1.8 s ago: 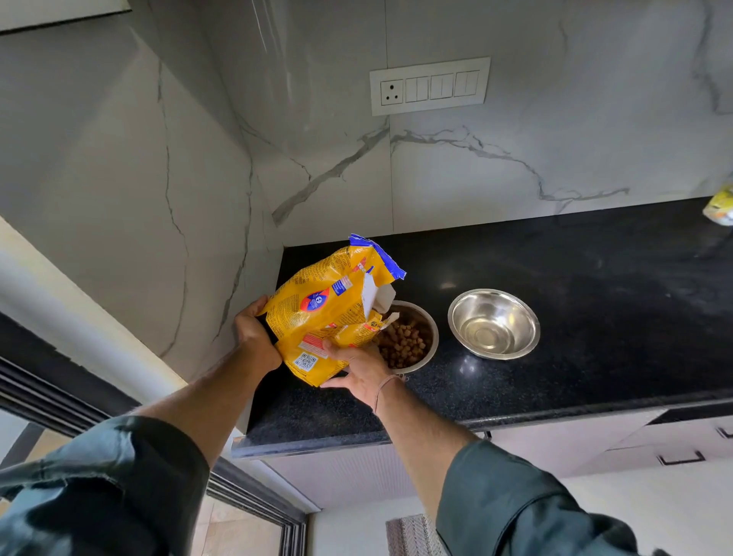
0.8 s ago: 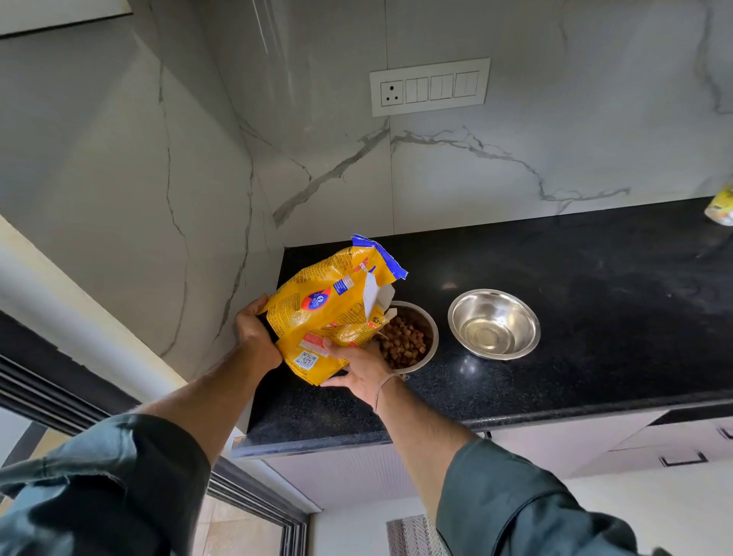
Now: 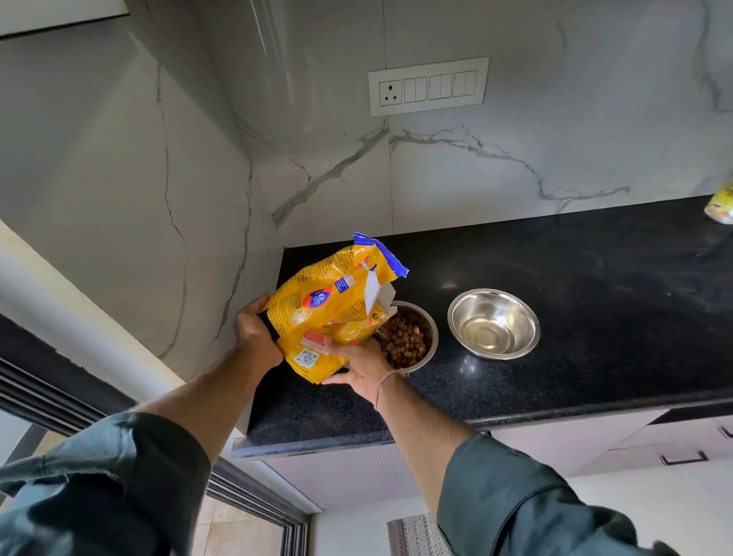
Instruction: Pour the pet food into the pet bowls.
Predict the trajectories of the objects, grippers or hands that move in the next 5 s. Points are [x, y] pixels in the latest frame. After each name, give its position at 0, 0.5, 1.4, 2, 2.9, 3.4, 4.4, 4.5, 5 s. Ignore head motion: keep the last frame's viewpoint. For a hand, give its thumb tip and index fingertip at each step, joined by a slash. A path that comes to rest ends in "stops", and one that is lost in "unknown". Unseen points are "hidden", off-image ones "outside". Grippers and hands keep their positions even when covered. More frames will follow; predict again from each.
right hand: [317, 342]/[327, 330] [317, 344]/[328, 332] [320, 341]/[328, 325] [323, 338]/[329, 323] [327, 331]/[331, 323] [327, 331]/[329, 321] [322, 337]/[328, 327] stops

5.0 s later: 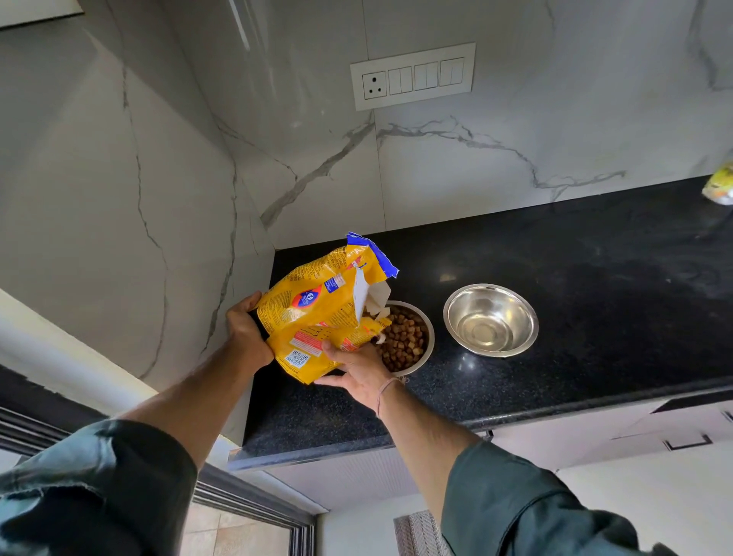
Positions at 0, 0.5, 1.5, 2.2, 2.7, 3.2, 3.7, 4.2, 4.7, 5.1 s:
right hand: [319, 346]/[324, 330] [315, 349]/[320, 328] [318, 342]/[321, 318] [319, 339]/[322, 316] [320, 337]/[323, 315] [319, 337]/[322, 316] [320, 337]/[322, 316] [320, 333]/[324, 315] [324, 329]/[327, 313] [321, 341]/[327, 316]

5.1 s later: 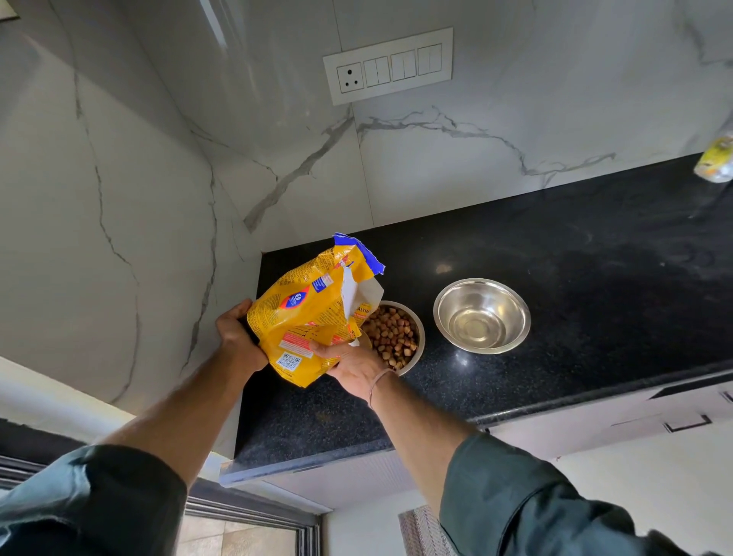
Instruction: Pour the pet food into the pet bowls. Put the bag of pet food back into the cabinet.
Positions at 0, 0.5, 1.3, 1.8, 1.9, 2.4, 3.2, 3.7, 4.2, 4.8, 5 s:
yellow pet food bag: [312, 308] [311, 309] [315, 308] [316, 308] [316, 308] [311, 303] [292, 325] [236, 323] [223, 229] outside outside
left hand: [247, 306]/[267, 302] [245, 303]/[267, 302] [248, 301]/[269, 301] [250, 301]/[268, 303] [248, 302]/[267, 303] [243, 301]/[264, 300] [240, 340]/[261, 323] unknown
right hand: [306, 349]/[311, 322] [304, 350]/[311, 325] [309, 349]/[313, 328] [314, 345]/[316, 324] [312, 344]/[315, 325] [309, 340]/[312, 320] [304, 355]/[311, 342] [267, 346]/[283, 311] [251, 254]/[275, 214] outside outside

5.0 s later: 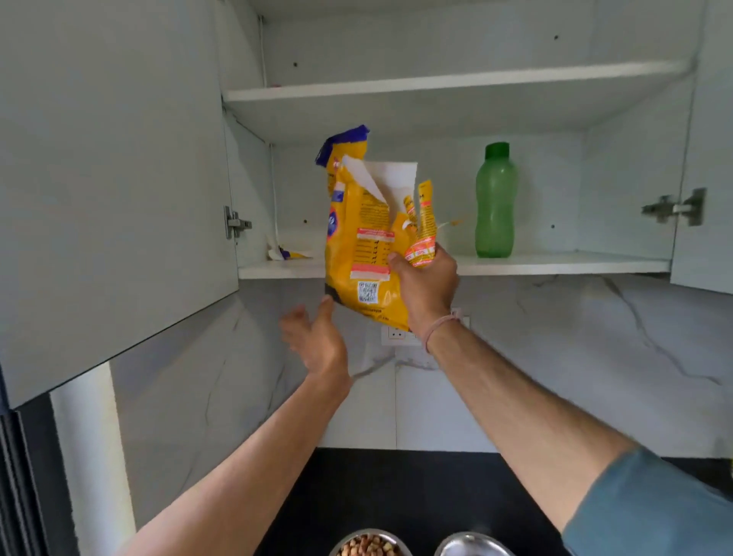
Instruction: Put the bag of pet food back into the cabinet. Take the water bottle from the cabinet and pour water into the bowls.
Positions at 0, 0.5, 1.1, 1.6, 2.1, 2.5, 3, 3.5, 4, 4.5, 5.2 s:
yellow pet food bag: [376, 238] [413, 191] [410, 210] [408, 216] [407, 216] [407, 216] [406, 228] stops
green plastic water bottle: [495, 206] [495, 206] [495, 206] [495, 206] [495, 206] [495, 206] [492, 207] [476, 203] [449, 309] [525, 460] [516, 490]
green bottle cap: [497, 150] [497, 150] [497, 150] [497, 150] [497, 150] [497, 150] [493, 149] [476, 129] [436, 233] [521, 389] [521, 443]
left hand: [327, 297]/[307, 307] [429, 274]/[402, 222] [390, 258]/[393, 228] [403, 255]/[382, 232] [396, 253]/[378, 234] [384, 257]/[373, 239] [391, 257]/[363, 241] [416, 249]/[401, 248] [463, 239]/[436, 228] [547, 404]/[517, 380] [538, 444]/[513, 435]
right hand: [388, 253]/[400, 245] [419, 207]/[424, 206] [420, 247]/[454, 216] [415, 252]/[440, 234] [411, 250]/[439, 232] [457, 213]/[472, 200] [470, 233]/[507, 225] [456, 233]/[481, 222] [436, 355]/[459, 327] [504, 447]/[526, 407] [501, 487]/[508, 461]

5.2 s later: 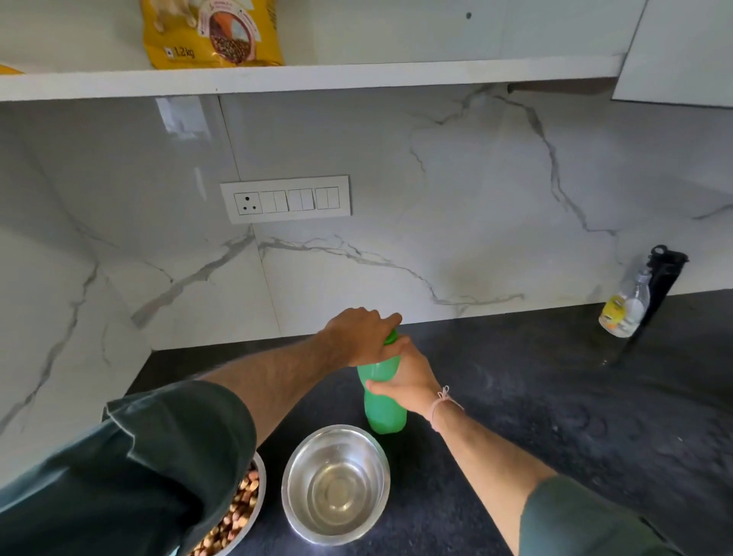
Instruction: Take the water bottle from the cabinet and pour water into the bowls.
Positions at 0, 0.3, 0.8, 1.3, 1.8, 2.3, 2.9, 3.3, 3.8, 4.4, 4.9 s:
green plastic water bottle: [383, 384] [384, 383] [387, 383] [389, 385] [390, 381] [388, 371] [388, 378] [388, 377] [416, 390] [423, 495] [428, 506]
green bottle cap: [391, 336] [391, 332] [391, 327] [393, 329] [399, 315] [395, 420] [426, 465] stops
left hand: [408, 337]/[385, 324] [420, 315]/[378, 330] [401, 336]/[384, 316] [386, 342]/[395, 324] [407, 307]/[380, 310] [397, 443]/[404, 403] [424, 484]/[409, 468] [434, 465]/[405, 448] [432, 399]/[390, 370] [436, 474]/[402, 455] [405, 461]/[387, 458]
right hand: [364, 385]/[379, 352] [364, 379]/[390, 343] [366, 380]/[393, 347] [365, 383]/[393, 349] [366, 384]/[393, 349] [370, 383]/[389, 360] [365, 387]/[394, 349] [367, 384]/[395, 349] [388, 385]/[421, 347] [432, 554]/[436, 440] [451, 539]/[438, 448]

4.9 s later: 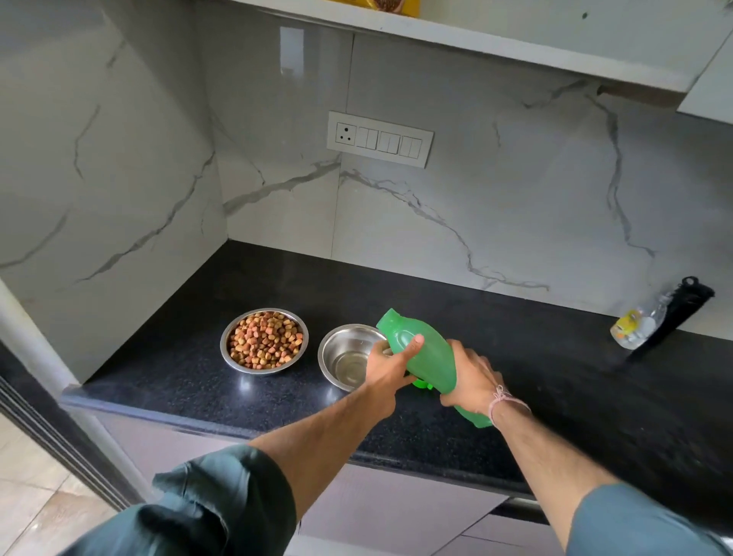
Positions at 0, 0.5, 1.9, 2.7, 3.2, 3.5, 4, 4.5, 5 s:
left hand: [424, 337]/[407, 339] [416, 344]/[408, 352] [418, 348]/[405, 357] stops
right hand: [438, 404]/[445, 350] [446, 407]/[446, 352] [455, 407]/[448, 348] [457, 406]/[448, 346] stops

